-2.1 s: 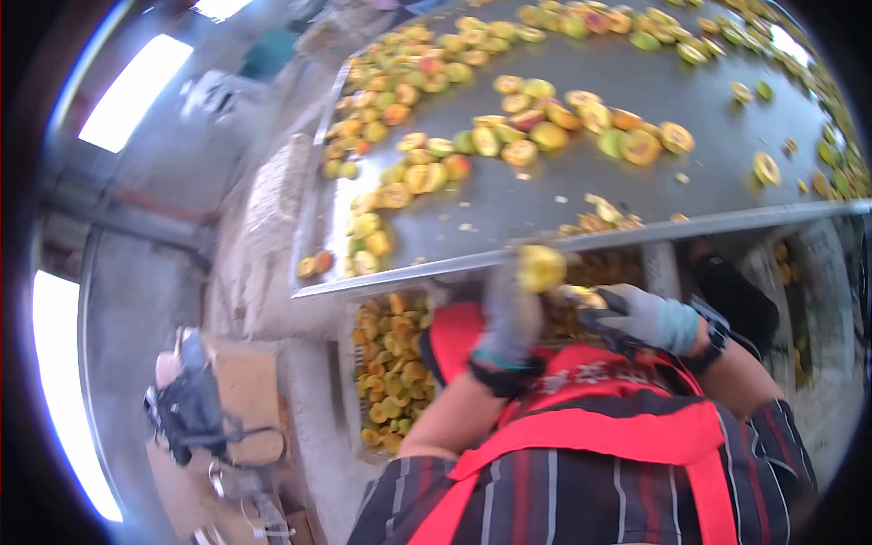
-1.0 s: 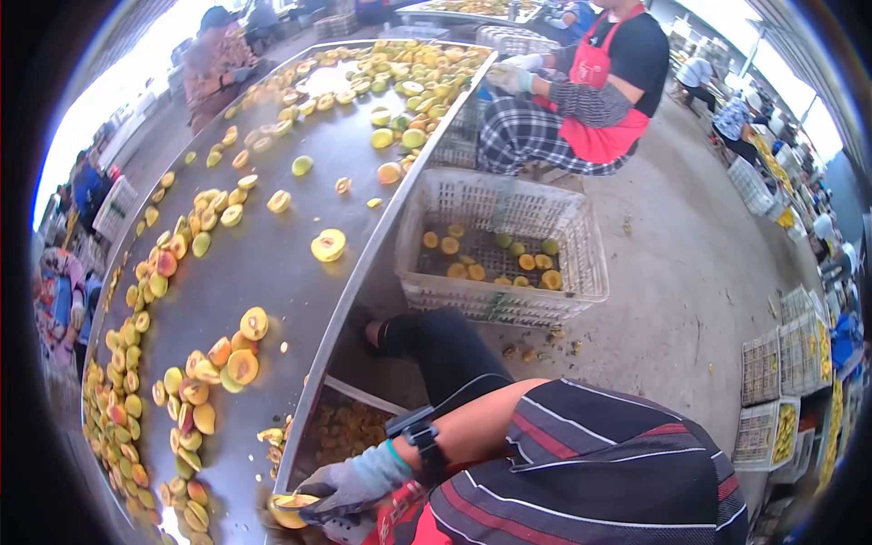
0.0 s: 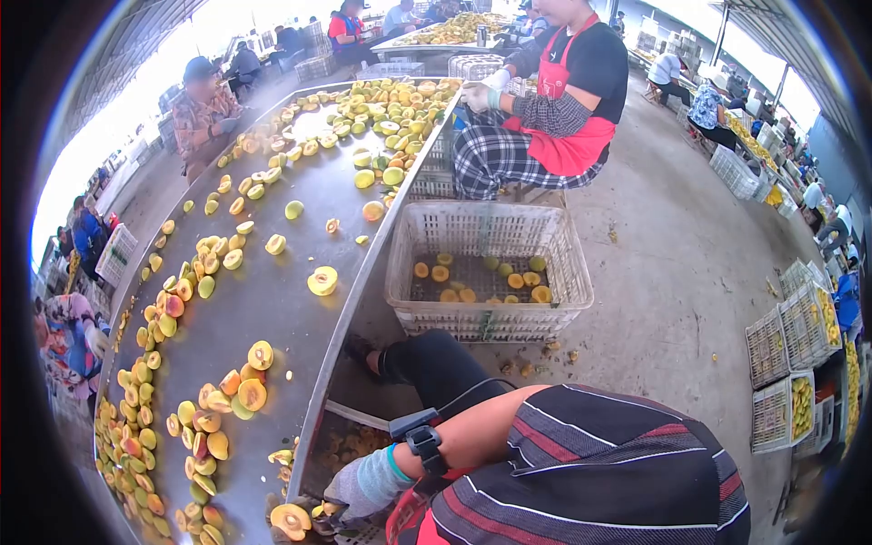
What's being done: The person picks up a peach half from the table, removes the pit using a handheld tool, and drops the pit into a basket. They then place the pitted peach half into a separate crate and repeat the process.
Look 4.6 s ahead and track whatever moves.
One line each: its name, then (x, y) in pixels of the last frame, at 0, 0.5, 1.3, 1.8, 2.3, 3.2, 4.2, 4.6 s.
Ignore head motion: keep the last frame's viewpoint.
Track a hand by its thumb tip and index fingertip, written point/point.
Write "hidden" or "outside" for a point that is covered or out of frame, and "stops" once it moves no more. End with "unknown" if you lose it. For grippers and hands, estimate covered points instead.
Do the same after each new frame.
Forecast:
wooden-handled pitting tool: (324, 510) (321, 514) (310, 504) (306, 523) (314, 522) (325, 535) (329, 515) (287, 526)
yellow peach half: (290, 519) (305, 521) (288, 523) (283, 533) (294, 530) (308, 533) hidden hidden
green-yellow peach half: hidden hidden hidden hidden hidden hidden outside (280, 544)
left hand: (277, 519)/(287, 505) (553, 444)/(580, 412) (268, 527)/(271, 502) (269, 538)/(267, 516) (274, 531)/(279, 515) (287, 522)/(301, 510) outside outside/(255, 531)
right hand: (343, 521)/(342, 508) (336, 527)/(335, 512) (313, 522)/(317, 519) (314, 543)/(320, 535) (329, 540)/(322, 526) outside (330, 527)/(344, 522) (273, 534)/(290, 536)

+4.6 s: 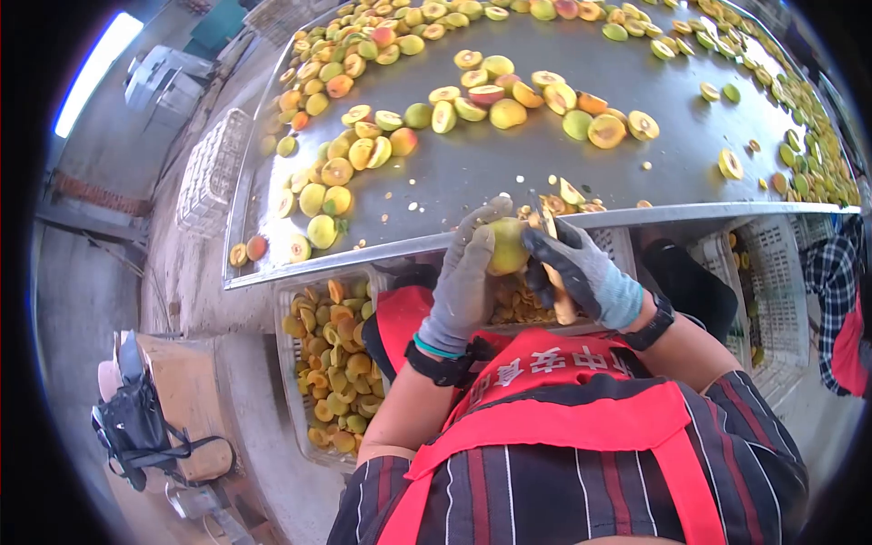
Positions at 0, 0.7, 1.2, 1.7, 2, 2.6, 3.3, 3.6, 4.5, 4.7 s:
wooden-handled pitting tool: (550, 248) (543, 253) (536, 277) (543, 287) (553, 281) (576, 288) (578, 266) (564, 234) (557, 258) (549, 261)
green-yellow peach half: (505, 245) (513, 247) (528, 252) (541, 264) (541, 250) (343, 317) hidden hidden hidden hidden
peach half with leaf: (337, 202) (337, 202) (337, 202) (337, 202) (337, 202) (337, 202) (405, 195) (531, 254) stops
left hand: (491, 238)/(494, 204) (476, 230)/(521, 216) (515, 232)/(530, 227) (528, 237)/(555, 244) (515, 218)/(558, 216) (340, 297)/(335, 284) (417, 211)/(407, 179) (528, 279)/(528, 229) (501, 244)/(521, 210) (512, 247)/(526, 218)
right hand: (528, 234)/(524, 252) (535, 279)/(541, 251) (525, 301)/(527, 285) (556, 339)/(542, 330) (548, 299)/(555, 323) (571, 304)/(578, 309) (563, 281)/(571, 284) (544, 269)/(538, 230) (551, 284)/(551, 244) (541, 290)/(547, 258)

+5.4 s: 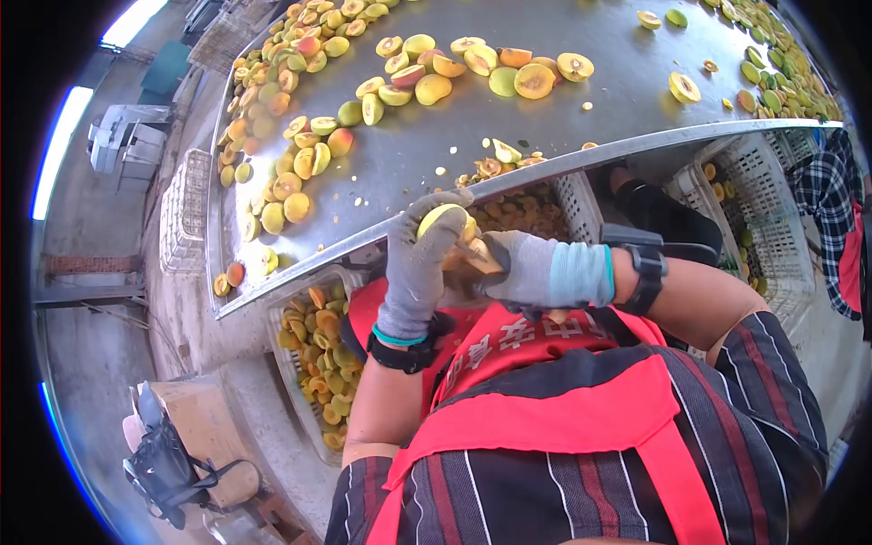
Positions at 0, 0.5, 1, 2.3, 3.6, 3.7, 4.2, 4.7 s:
wooden-handled pitting tool: (481, 255) (492, 242) (492, 260) (516, 248) (689, 77) (681, 72) (671, 72) (478, 56)
peach half with leaf: (447, 226) (453, 210) (468, 221) (345, 266) hidden hidden hidden hidden
pile of peach halves: (395, 93) (395, 93) (395, 93) (395, 93) (395, 93) (395, 93) (396, 94) (397, 119)
orange-yellow peach half: (684, 89) (684, 89) (684, 89) (684, 89) (681, 83) (668, 78) (658, 60) (460, 51)
left hand: (452, 213)/(461, 201) (472, 203)/(475, 186) (487, 222)/(498, 217) (306, 268)/(340, 235) (232, 267)/(230, 269) (232, 262)/(231, 260) (247, 204)/(250, 199) (323, 161)/(313, 147)
right hand: (486, 289)/(479, 266) (491, 261)/(483, 240) (497, 293)/(503, 289) (504, 271)/(515, 272) (680, 53)/(682, 60) (673, 47)/(667, 53) (657, 46)/(653, 48) (466, 64)/(464, 48)

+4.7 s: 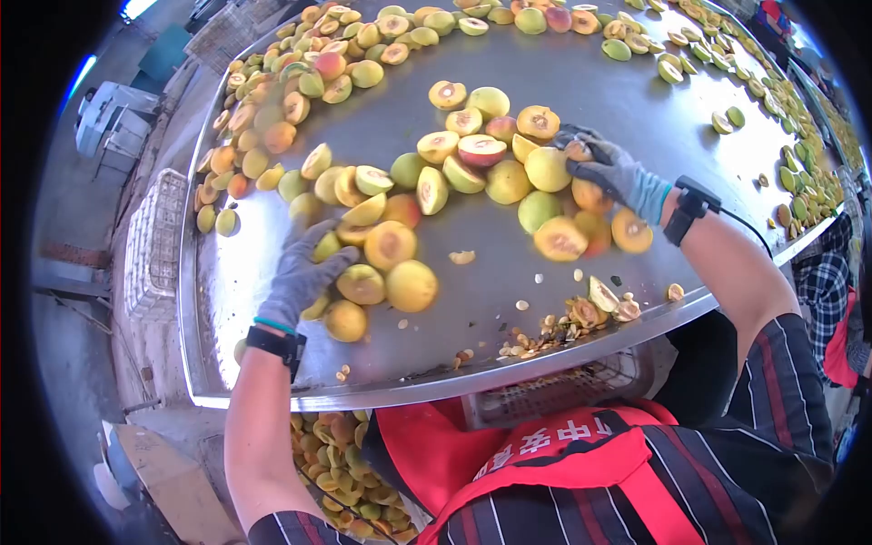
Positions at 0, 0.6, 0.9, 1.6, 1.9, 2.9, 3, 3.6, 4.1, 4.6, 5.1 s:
wooden-handled pitting tool: (583, 154) (512, 93) (500, 121) (460, 218) (539, 224) (608, 447) (606, 448) (585, 466) (595, 472) (582, 476) (594, 475)
pile of peach halves: (443, 198) (449, 232) (453, 251) (454, 286) (460, 275) stops
orange-yellow peach half: (576, 150) (487, 63) (419, 117) (491, 192) (564, 283) hidden hidden hidden hidden hidden hidden
yellow peach half: hidden hidden hidden (348, 241) (369, 426) (575, 471) (575, 476) (565, 471) (579, 473) (593, 482) (594, 476)
left hand: (353, 255)/(332, 224) (295, 166)/(292, 151) (390, 152)/(387, 136) (378, 262)/(339, 206) (393, 449)/(358, 390) (559, 482)/(563, 432) (564, 486)/(573, 434) (554, 471)/(560, 435) (574, 467)/(585, 433) (579, 484)/(592, 454) (586, 473)/(604, 436)
right hand: (571, 164)/(561, 134) (476, 75)/(472, 71) (420, 133)/(413, 117) (455, 248)/(449, 224) (517, 231)/(504, 194) (601, 473)/(599, 449) (598, 472)/(597, 449) (574, 501)/(565, 477) (579, 506)/(569, 483) (568, 514)/(555, 488) (580, 510)/(578, 504)

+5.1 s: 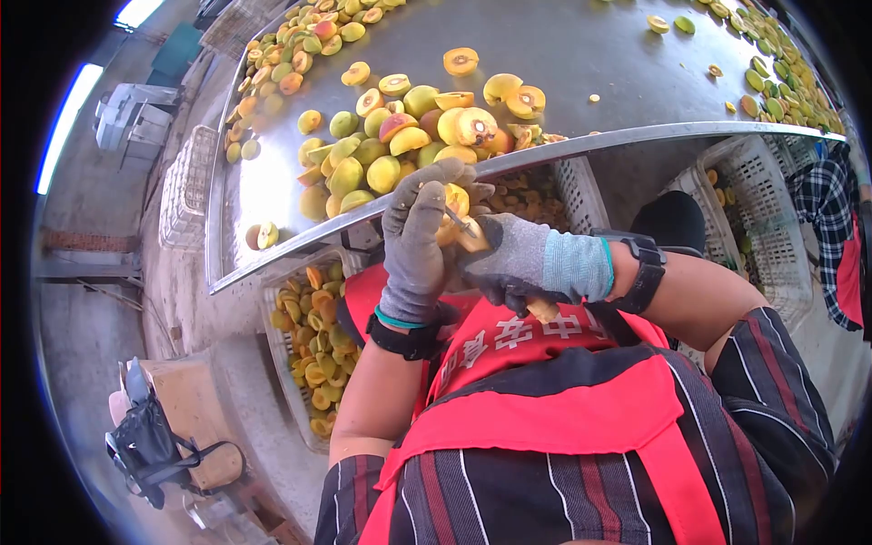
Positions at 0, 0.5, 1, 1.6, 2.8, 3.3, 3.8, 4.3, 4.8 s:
wooden-handled pitting tool: (471, 236) (477, 246) (471, 238) (537, 251) (525, 231) (527, 239) (526, 248) (523, 247) (526, 239)
yellow peach half: (451, 211) (468, 222) (458, 208) hidden hidden hidden hidden hidden hidden
pale yellow peach half: hidden hidden hidden hidden (324, 170) (473, 243) (478, 254) (484, 262) (485, 268)
left hand: (425, 184)/(449, 165) (465, 190)/(486, 190) (433, 189)/(469, 171) (301, 259)/(297, 251) (315, 178)/(335, 165) (484, 236)/(488, 210) (495, 259)/(500, 217) (504, 272)/(508, 221) (494, 233)/(499, 216)
right hand: (461, 279)/(468, 285) (475, 286)/(473, 269) (469, 264)/(472, 280) (517, 217)/(526, 261) (510, 202)/(510, 235) (507, 231)/(499, 215) (498, 228)/(504, 257) (489, 232)/(507, 255) (505, 242)/(499, 207)

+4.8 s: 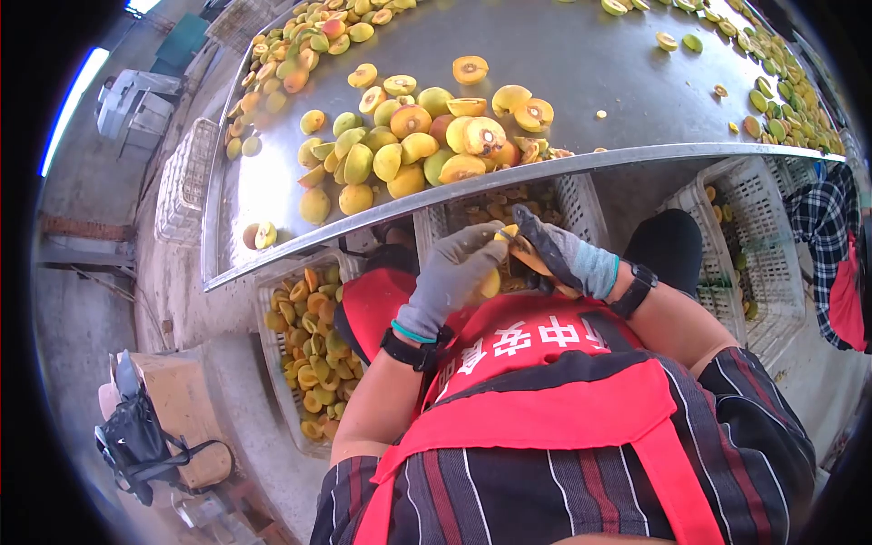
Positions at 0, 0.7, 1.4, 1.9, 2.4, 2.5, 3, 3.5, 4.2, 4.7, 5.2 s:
wooden-handled pitting tool: (529, 253) (526, 260) (544, 273) (523, 239) (522, 231) (504, 211) (502, 223) (493, 213) (486, 245) (492, 266) (517, 244)
pale yellow peach half: (488, 281) (500, 275) (479, 271) (468, 220) (434, 207) (441, 204) (439, 210) (454, 215) (468, 225) (485, 241) (381, 247)
left hand: (498, 247)/(504, 229) (511, 247)/(510, 230) (479, 241)/(485, 240) (438, 207)/(464, 187) (383, 190)/(437, 174) (390, 187)/(441, 170) (391, 192)/(439, 168) (410, 198)/(444, 171) (443, 195)/(478, 204) (489, 211)/(502, 226) (344, 228)/(375, 222)
right hand: (509, 255)/(503, 220) (506, 249)/(498, 233) (529, 270)/(504, 255) (502, 212)/(482, 207) (509, 224)/(494, 226) (502, 226)/(489, 220) (490, 239)/(494, 244) (490, 241)/(495, 208) (488, 270)/(495, 239) (490, 299)/(492, 294) (513, 271)/(513, 279)

